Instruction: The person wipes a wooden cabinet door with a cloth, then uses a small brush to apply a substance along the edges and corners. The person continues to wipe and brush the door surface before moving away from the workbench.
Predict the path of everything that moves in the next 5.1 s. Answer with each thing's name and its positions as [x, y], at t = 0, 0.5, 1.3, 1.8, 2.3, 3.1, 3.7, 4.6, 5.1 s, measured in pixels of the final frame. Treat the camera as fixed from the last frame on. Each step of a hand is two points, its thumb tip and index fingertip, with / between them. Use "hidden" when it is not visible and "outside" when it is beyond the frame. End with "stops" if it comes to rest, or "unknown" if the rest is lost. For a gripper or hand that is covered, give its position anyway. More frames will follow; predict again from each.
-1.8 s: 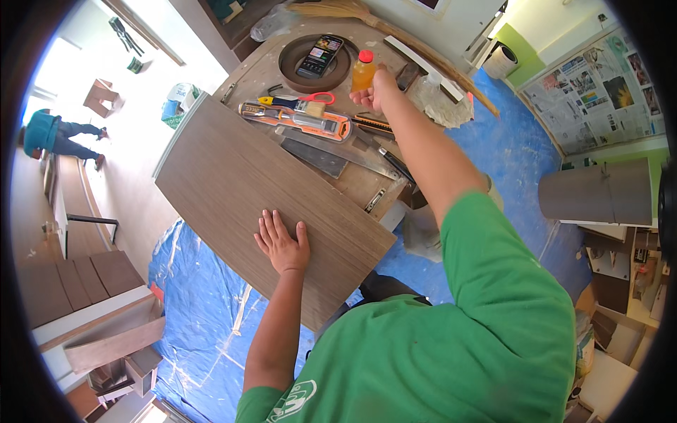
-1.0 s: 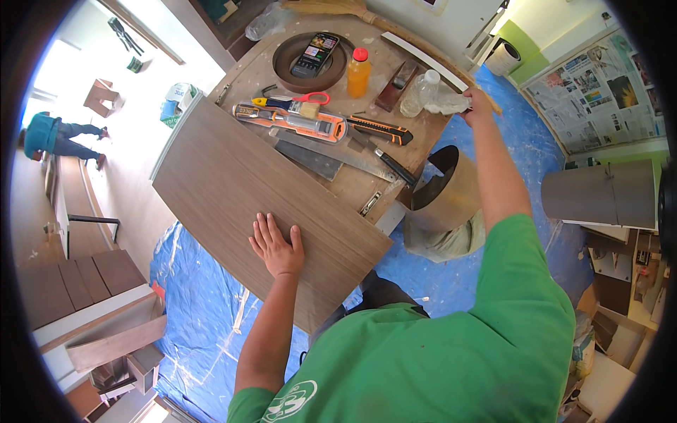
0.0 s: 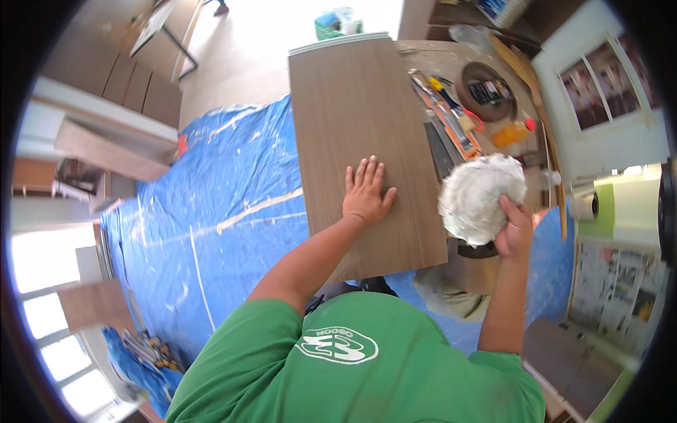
round white cloth pad: [481, 198] [330, 19] [305, 69] [302, 78] [303, 89] [311, 116] [321, 118] [333, 197] [277, 174]
left hand: [392, 190]/[378, 163] [401, 191]/[389, 165] [401, 193]/[393, 168] [401, 193]/[392, 167] [400, 191]/[392, 166] [400, 189]/[393, 164] [398, 189]/[389, 164] [279, 190]/[321, 167] [276, 184]/[274, 169]
right hand: [503, 197]/[503, 179] [336, 30]/[342, 24] [301, 72]/[303, 64] [300, 82]/[301, 74] [302, 93]/[306, 86] [309, 117]/[312, 113] [339, 105]/[339, 95] [367, 177]/[357, 167] [353, 149]/[353, 146]

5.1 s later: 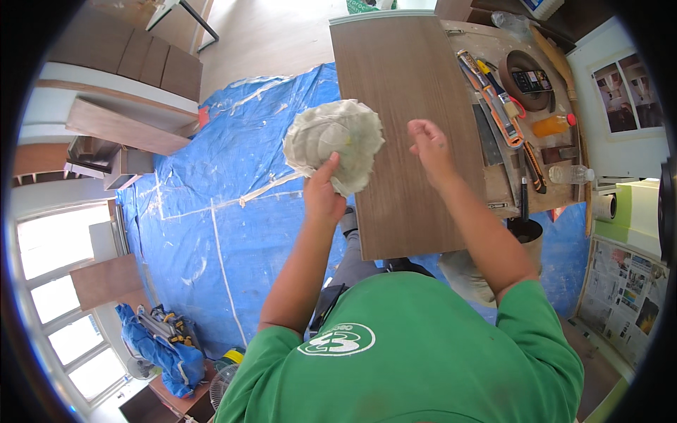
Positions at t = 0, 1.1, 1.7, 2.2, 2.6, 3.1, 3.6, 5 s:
round white cloth pad: [333, 144] [316, 63] [324, 63] [325, 65] [325, 79] [312, 70] [326, 61] [317, 90]
left hand: [333, 155]/[328, 140] [325, 69]/[317, 62] [331, 73]/[325, 65] [329, 73]/[324, 66] [332, 86]/[326, 81] [313, 73]/[310, 68] [333, 71]/[328, 64] [322, 94]/[315, 85]
right hand: [410, 126]/[407, 122] [411, 118]/[426, 103] stops

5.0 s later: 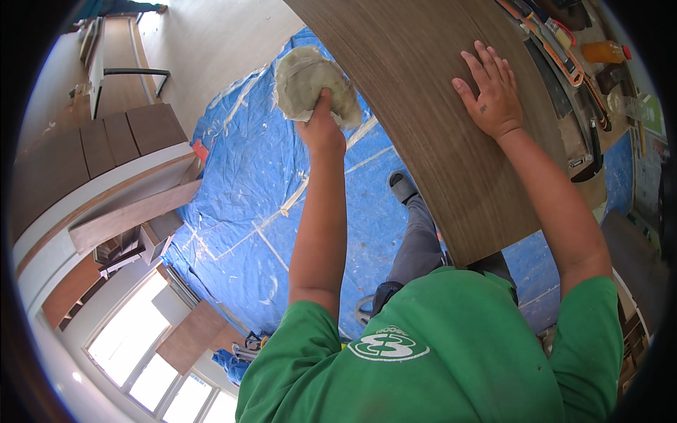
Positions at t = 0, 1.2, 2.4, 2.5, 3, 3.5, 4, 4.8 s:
round white cloth pad: [315, 87] [318, 68] [319, 148] [319, 156] [324, 185] [385, 17] [429, 9] [429, 9]
left hand: [325, 90]/[308, 81] [338, 72]/[321, 65] [314, 163]/[314, 140] [315, 172]/[313, 149] [324, 200]/[320, 172] [355, 5]/outside [353, 178]/[350, 165] [464, 329]/[471, 313]

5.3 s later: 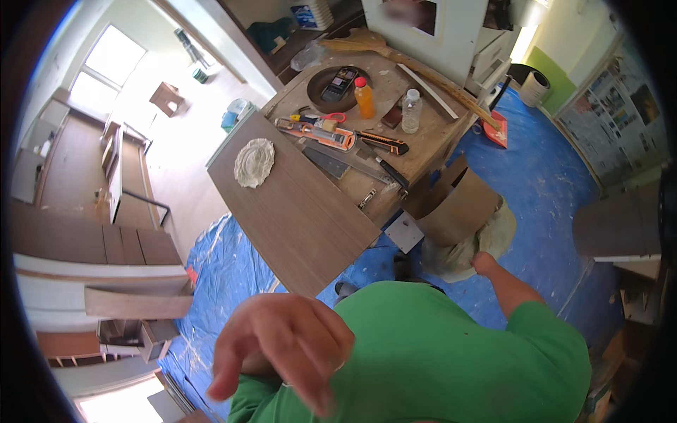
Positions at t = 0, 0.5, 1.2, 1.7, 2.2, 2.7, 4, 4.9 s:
left hand: [194, 378]/[315, 408] outside [299, 319]/[350, 300] [324, 338]/[326, 343] [326, 341]/[326, 350] [338, 304]/[321, 282] [355, 286]/[348, 260] [353, 283]/[348, 259]
right hand: [471, 264]/[473, 265] [459, 275]/[463, 279] [462, 262]/[464, 265] [469, 266]/[470, 269] [456, 260]/[459, 262] [464, 262]/[467, 266] stops

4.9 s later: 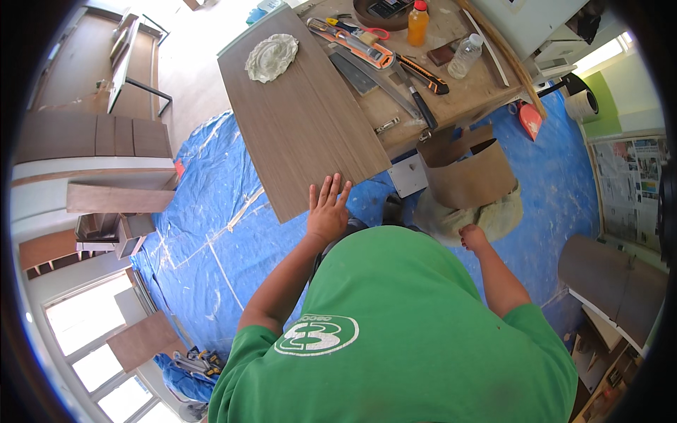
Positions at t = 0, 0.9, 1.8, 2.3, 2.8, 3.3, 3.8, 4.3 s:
left hand: [344, 211]/[347, 182] [307, 202]/[309, 207] [298, 264]/[303, 263] [311, 258]/[311, 267] [310, 252]/[309, 259] stops
right hand: [458, 231]/[460, 236] [461, 225]/[462, 230] [462, 222]/[464, 224] [460, 215]/[462, 220] [462, 216]/[463, 219] [461, 214]/[461, 217] stops

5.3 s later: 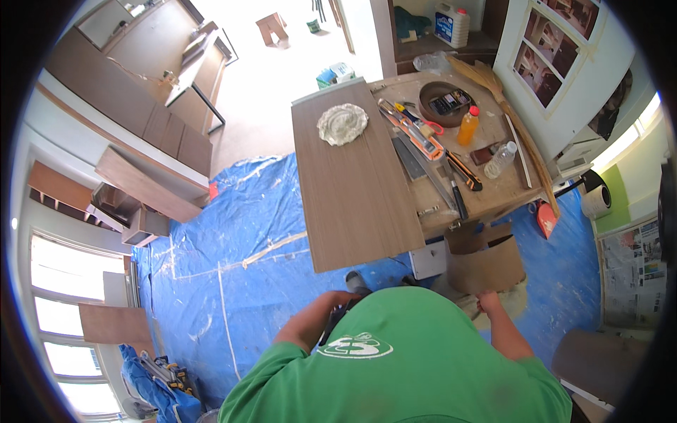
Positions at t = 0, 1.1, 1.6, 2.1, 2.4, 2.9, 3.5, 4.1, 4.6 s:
round white cloth pad: [342, 124] [347, 127] [356, 125] [361, 291] [382, 321] [356, 287] [331, 270] [393, 257] [312, 280]
left hand: [362, 305]/[357, 309] [327, 128]/[321, 130] [350, 116]/[351, 114] [359, 265]/[364, 262] [380, 302]/[389, 297] [385, 221]/[398, 203] unknown
right hand: [476, 295]/[476, 298] [431, 357]/[429, 360] [375, 379]/[372, 380] [388, 326]/[414, 312] [378, 326]/[386, 310] [372, 284]/[370, 280] [342, 266]/[347, 271] [410, 251]/[414, 254] [330, 277]/[328, 279]

